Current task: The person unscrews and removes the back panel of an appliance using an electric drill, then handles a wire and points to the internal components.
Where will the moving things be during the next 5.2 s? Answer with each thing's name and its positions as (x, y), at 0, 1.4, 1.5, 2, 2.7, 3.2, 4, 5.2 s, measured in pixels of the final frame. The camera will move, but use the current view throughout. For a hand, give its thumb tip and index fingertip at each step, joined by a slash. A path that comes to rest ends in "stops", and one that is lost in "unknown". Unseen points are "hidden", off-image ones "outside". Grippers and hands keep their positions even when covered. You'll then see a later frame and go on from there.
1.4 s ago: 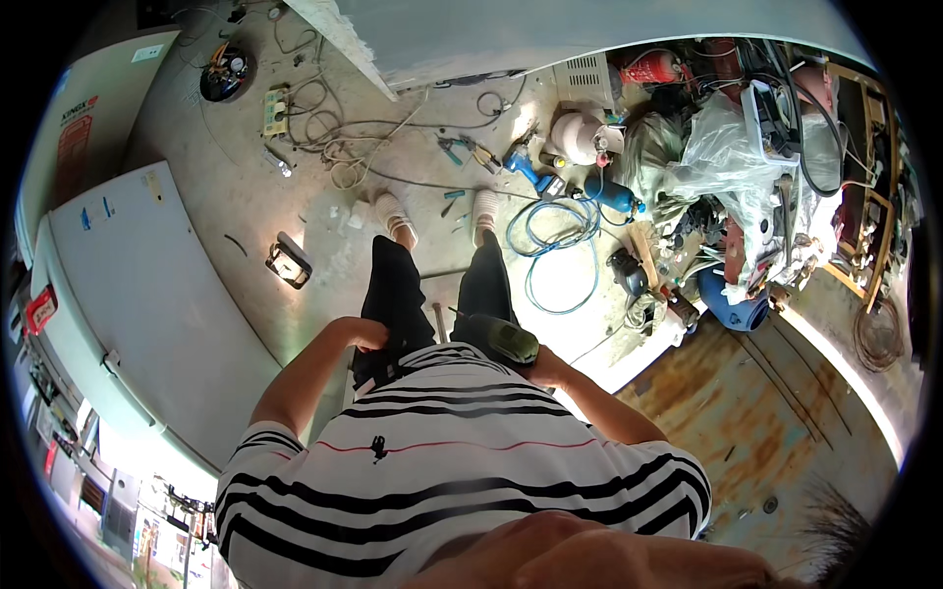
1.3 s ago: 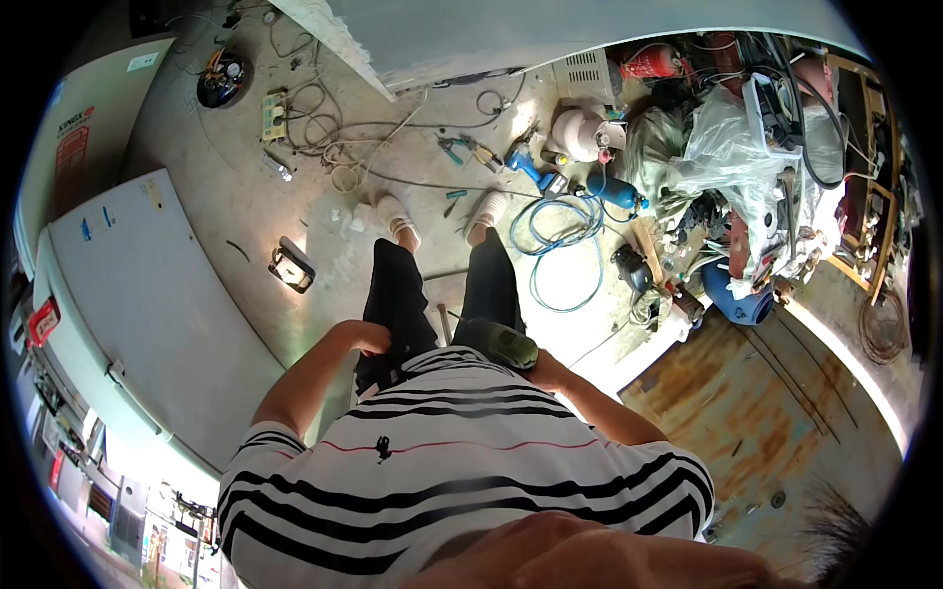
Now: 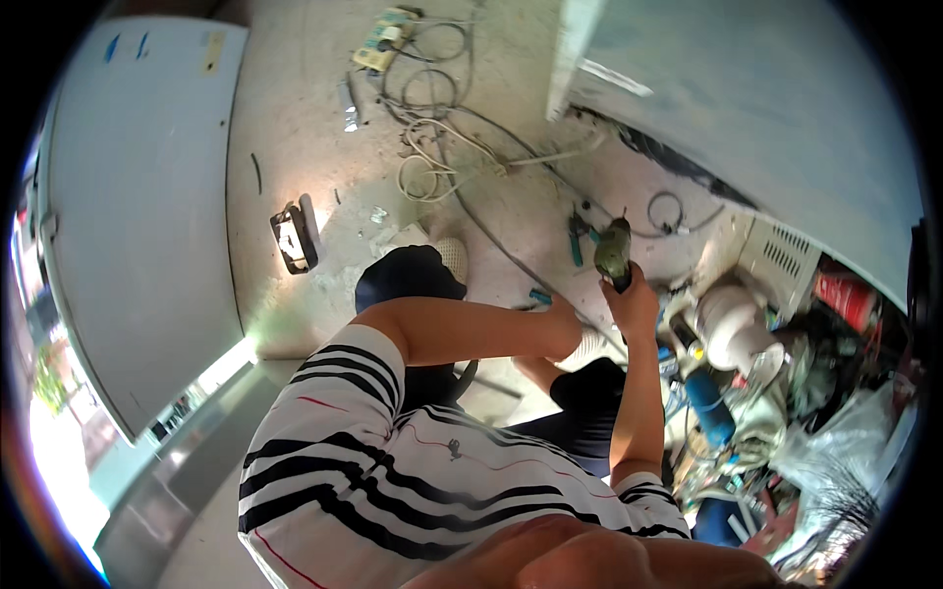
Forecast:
green cordless drill: (613, 253) (537, 194) (531, 206) (539, 230) stops
white vented back panel: (775, 265) (775, 265) (775, 265) (775, 265) (796, 236) (794, 219) (848, 296) (652, 224)
left hand: (549, 359)/(554, 348) (615, 240)/(612, 217) (601, 261)/(603, 240) (600, 218)/(601, 195) (517, 232)/(523, 202) (485, 243)/(483, 216) (519, 244)/(525, 218) (468, 336)/(472, 325)
right hand: (598, 293)/(624, 271) (536, 296)/(529, 270) (526, 306)/(519, 281) (584, 248)/(587, 227) (802, 290)/(803, 278) (807, 265)/(807, 265) (880, 324)/(884, 324) (739, 285)/(743, 280)

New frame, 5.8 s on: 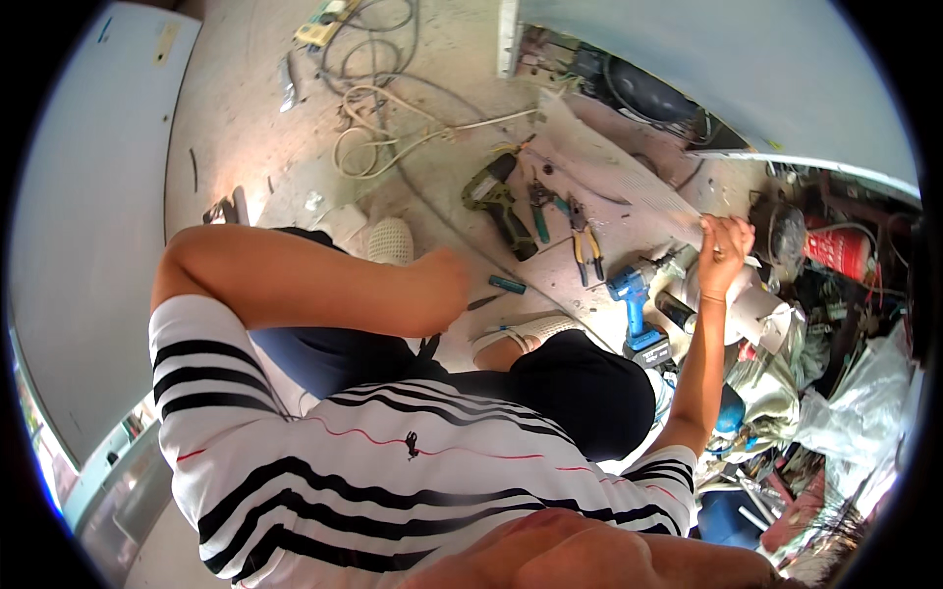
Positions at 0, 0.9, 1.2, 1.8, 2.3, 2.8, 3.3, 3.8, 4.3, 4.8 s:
white vented back panel: (619, 168) (632, 163) (650, 177) (665, 188) (663, 170) (637, 127) (645, 121) stops
left hand: (433, 329)/(439, 309) (517, 96)/(526, 89) (531, 106)/(533, 100) (533, 105)/(532, 89) (526, 74)/(504, 73) (484, 43)/(459, 52) (477, 33)/(467, 38) (465, 24)/(466, 20) (466, 30)/(477, 27) (456, 26)/(469, 25)
right hand: (707, 224)/(708, 218) (713, 212)/(717, 204) (725, 234)/(734, 221) (714, 237)/(735, 239) (719, 199)/(745, 213) (689, 142)/(717, 162) (699, 143)/(724, 165) (713, 141)/(741, 158) (716, 145)/(737, 157) (720, 145)/(735, 154)

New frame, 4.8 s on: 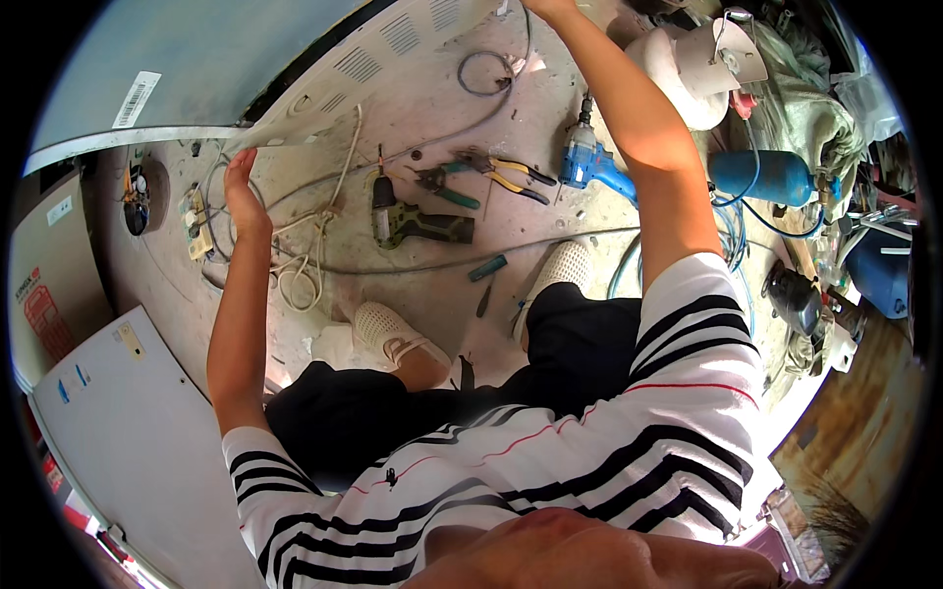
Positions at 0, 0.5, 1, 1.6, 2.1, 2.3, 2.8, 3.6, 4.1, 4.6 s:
white vented back panel: (377, 54) (381, 55) (385, 53) (379, 58) (418, 85) (435, 83) (448, 72) (444, 51) (450, 47) (435, 46)
left hand: (234, 163)/(245, 147) (234, 166)/(244, 152) (237, 163)/(247, 148) (242, 165)/(252, 149) (281, 175)/(286, 165) (293, 173)/(299, 163) (319, 168)/(318, 145) (327, 146)/(323, 127) stops
right hand: outside outside outside outside (541, 36)/(572, 17) (557, 38)/(588, 22) (581, 28)/(606, 14) outside outside outside

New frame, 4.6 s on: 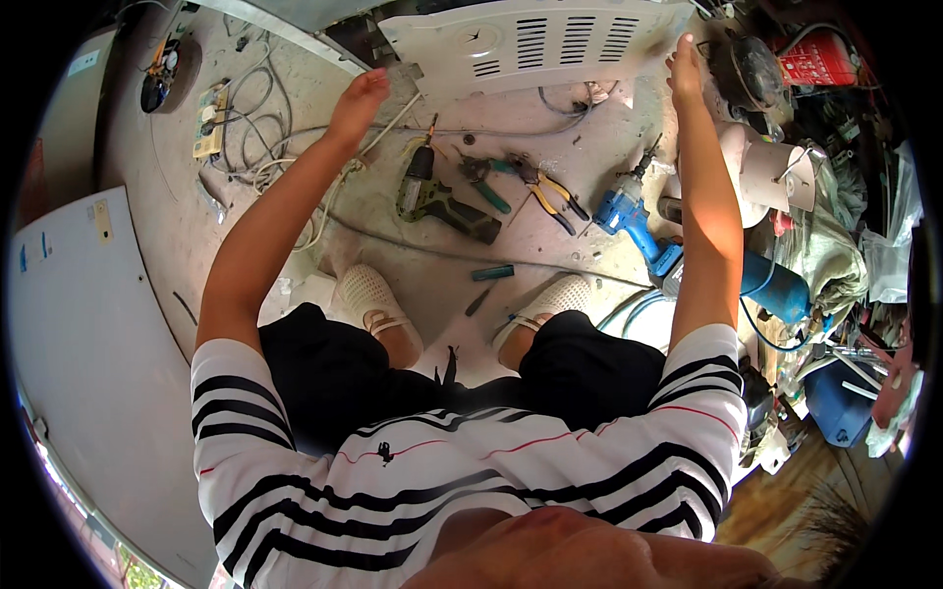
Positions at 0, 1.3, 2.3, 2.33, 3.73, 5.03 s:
green cordless drill: (438, 203) (439, 241) (443, 236) (447, 237) (423, 224) (423, 224)
white vented back panel: (538, 47) (529, 41) (537, 67) (537, 67) (537, 67) (502, 69)
yellow-handled pliers: (545, 190) (545, 190) (539, 185) (538, 185) (614, 155) (609, 155)
white power cord: (302, 184) (302, 184) (302, 184) (302, 184) (302, 184) (281, 182)
left hand: (386, 90)/(387, 74) (431, 264)/(407, 271) (415, 273)/(408, 262) (420, 264)/(415, 252) (440, 171)/(428, 164) (409, 126)/(408, 124)
right hand: (682, 36)/(679, 43) (579, 50)/(577, 26) (543, 212)/(555, 176) (542, 212)/(554, 177) (613, 116)/(630, 113) (625, 47)/(626, 44)

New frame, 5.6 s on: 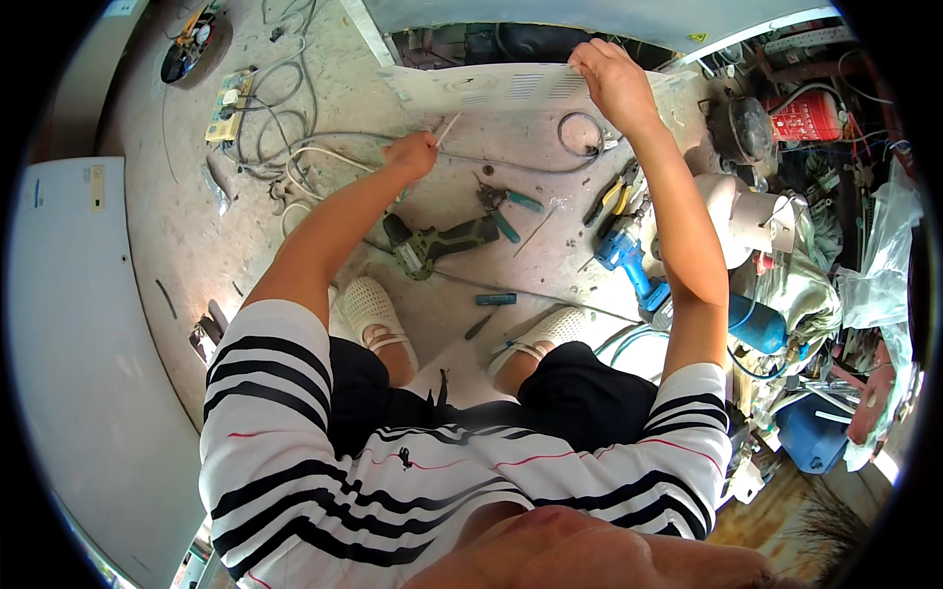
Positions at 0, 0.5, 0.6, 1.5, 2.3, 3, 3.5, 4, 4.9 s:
white vented back panel: (528, 93) (509, 79) (514, 82) stops
blue cordless impact driver: (623, 250) (623, 250) (623, 250) (623, 250) (619, 251) (654, 268) (635, 252) (621, 258) (612, 265)
white power cord: (317, 169) (307, 170) (312, 166) (357, 181) stops
small screw: hidden hidden hidden hidden (566, 247) (571, 200) (519, 110) (551, 124) (555, 122)
left hand: (434, 149)/(432, 147) (406, 148)/(408, 142) (415, 152)/(417, 146) (478, 172)/(479, 166) (562, 252)/(564, 245) (579, 204)/(572, 198) (536, 104)/(533, 104) (557, 122)/(557, 121) (548, 116)/(558, 122)
right hand: (580, 64)/(580, 59) (555, 46)/(553, 42) (558, 49)/(559, 43) (637, 168)/(643, 158) (617, 273)/(639, 245) (632, 277)/(647, 261) (595, 249)/(598, 245) (586, 262)/(589, 246) (577, 271)/(578, 252)

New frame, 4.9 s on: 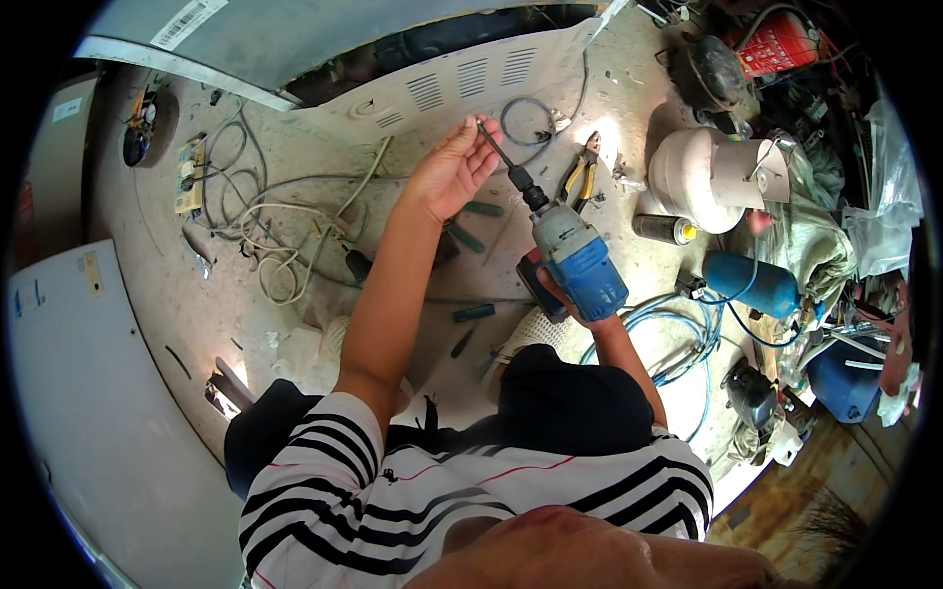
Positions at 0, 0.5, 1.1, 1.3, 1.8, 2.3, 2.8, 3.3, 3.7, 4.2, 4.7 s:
white vented back panel: (438, 90) (438, 90) (438, 90) (438, 90) (438, 90) (444, 85) (446, 86) (446, 87) (459, 65) (455, 61) (451, 57)
blue cordless impact driver: (575, 264) (577, 262) (578, 258) (576, 261) (551, 247) (525, 217) (514, 201) (512, 201) (512, 191) (505, 178) (511, 167)
small screw: (479, 122) (479, 127) (487, 130) (492, 128) (470, 112) (450, 83) (436, 70) (438, 64) (445, 32) (439, 23) (443, 20)
left hand: (468, 118)/(483, 121) (469, 123)/(482, 121) (478, 125)/(492, 127) (485, 123)/(499, 126) (459, 106)/(477, 109) (422, 79)/(420, 69) (423, 67)/(424, 63) (421, 69)/(424, 63) (428, 38)/(434, 32) (423, 29)/(426, 24) (419, 75)/(424, 58)
right hand: (538, 277)/(537, 256) (536, 278)/(544, 252) (541, 270)/(544, 251) (537, 271)/(541, 251) (519, 254)/(519, 239) (501, 227)/(500, 215) (492, 213)/(491, 190) (485, 208)/(486, 185) (482, 191)/(484, 170) (471, 181)/(470, 169) (468, 172)/(470, 163)

